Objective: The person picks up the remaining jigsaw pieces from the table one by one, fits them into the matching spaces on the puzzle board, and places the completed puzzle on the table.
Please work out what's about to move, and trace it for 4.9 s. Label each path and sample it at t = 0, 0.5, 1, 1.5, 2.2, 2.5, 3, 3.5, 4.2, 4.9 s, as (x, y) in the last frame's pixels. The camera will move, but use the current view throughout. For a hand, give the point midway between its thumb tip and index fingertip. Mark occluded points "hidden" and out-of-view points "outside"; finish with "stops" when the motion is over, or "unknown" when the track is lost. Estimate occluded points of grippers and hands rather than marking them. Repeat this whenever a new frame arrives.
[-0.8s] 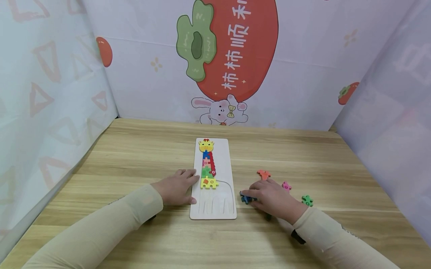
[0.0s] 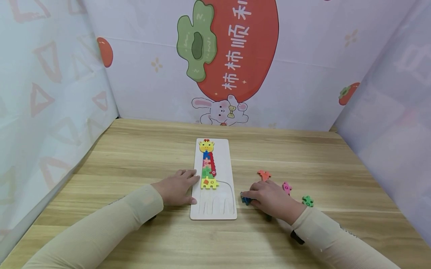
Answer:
dark blue curved puzzle piece: (248, 199) (248, 198) (247, 195) (245, 192) (243, 190) (241, 188) (239, 185) (235, 182) (231, 182) (228, 182)
right hand: (247, 201) (247, 200) (248, 198) (246, 195) (243, 193) (242, 193) (239, 189) (236, 187) (230, 185) (227, 186)

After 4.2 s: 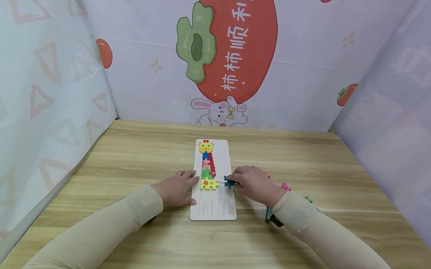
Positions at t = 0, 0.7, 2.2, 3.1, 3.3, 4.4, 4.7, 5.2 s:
dark blue curved puzzle piece: (230, 182) (227, 183) (223, 184) stops
right hand: (230, 186) (226, 186) (222, 188) stops

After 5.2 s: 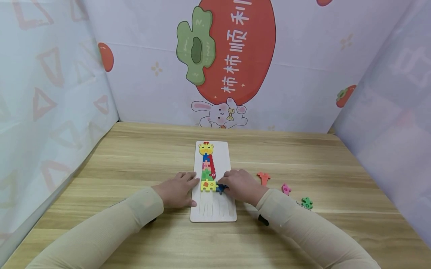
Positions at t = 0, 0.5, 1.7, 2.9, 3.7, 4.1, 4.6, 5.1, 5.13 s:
right hand: (220, 191) (220, 191) (220, 191) (217, 184) (219, 183) (222, 183) (225, 184) (229, 184) (230, 184)

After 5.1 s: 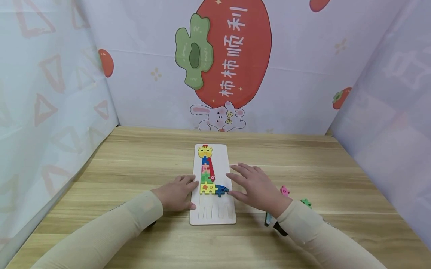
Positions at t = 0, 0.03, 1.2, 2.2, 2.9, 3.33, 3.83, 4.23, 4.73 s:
right hand: (228, 186) (228, 186) (241, 185) (251, 184) (259, 185) (262, 186) (266, 187) (270, 189) (273, 192)

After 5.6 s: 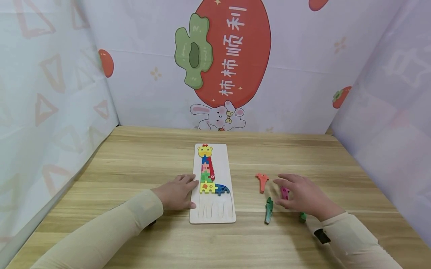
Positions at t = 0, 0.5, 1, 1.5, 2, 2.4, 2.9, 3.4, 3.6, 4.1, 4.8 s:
right hand: (277, 194) (279, 196) (282, 198) (282, 200) (284, 200) (284, 200) (283, 201) (283, 202) (283, 202) (284, 202) (283, 198)

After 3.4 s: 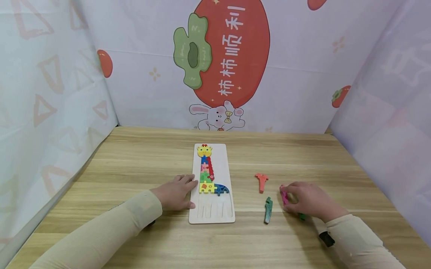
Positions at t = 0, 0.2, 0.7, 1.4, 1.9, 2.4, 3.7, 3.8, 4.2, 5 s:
pink leg puzzle piece: (284, 195) (284, 195) (283, 193) (282, 190) (282, 186) (281, 184) (276, 181) (275, 181) (271, 181) (262, 182)
right hand: (283, 202) (283, 202) (283, 202) (283, 198) (283, 195) (282, 193) (277, 190) (276, 190) (271, 190) (262, 191)

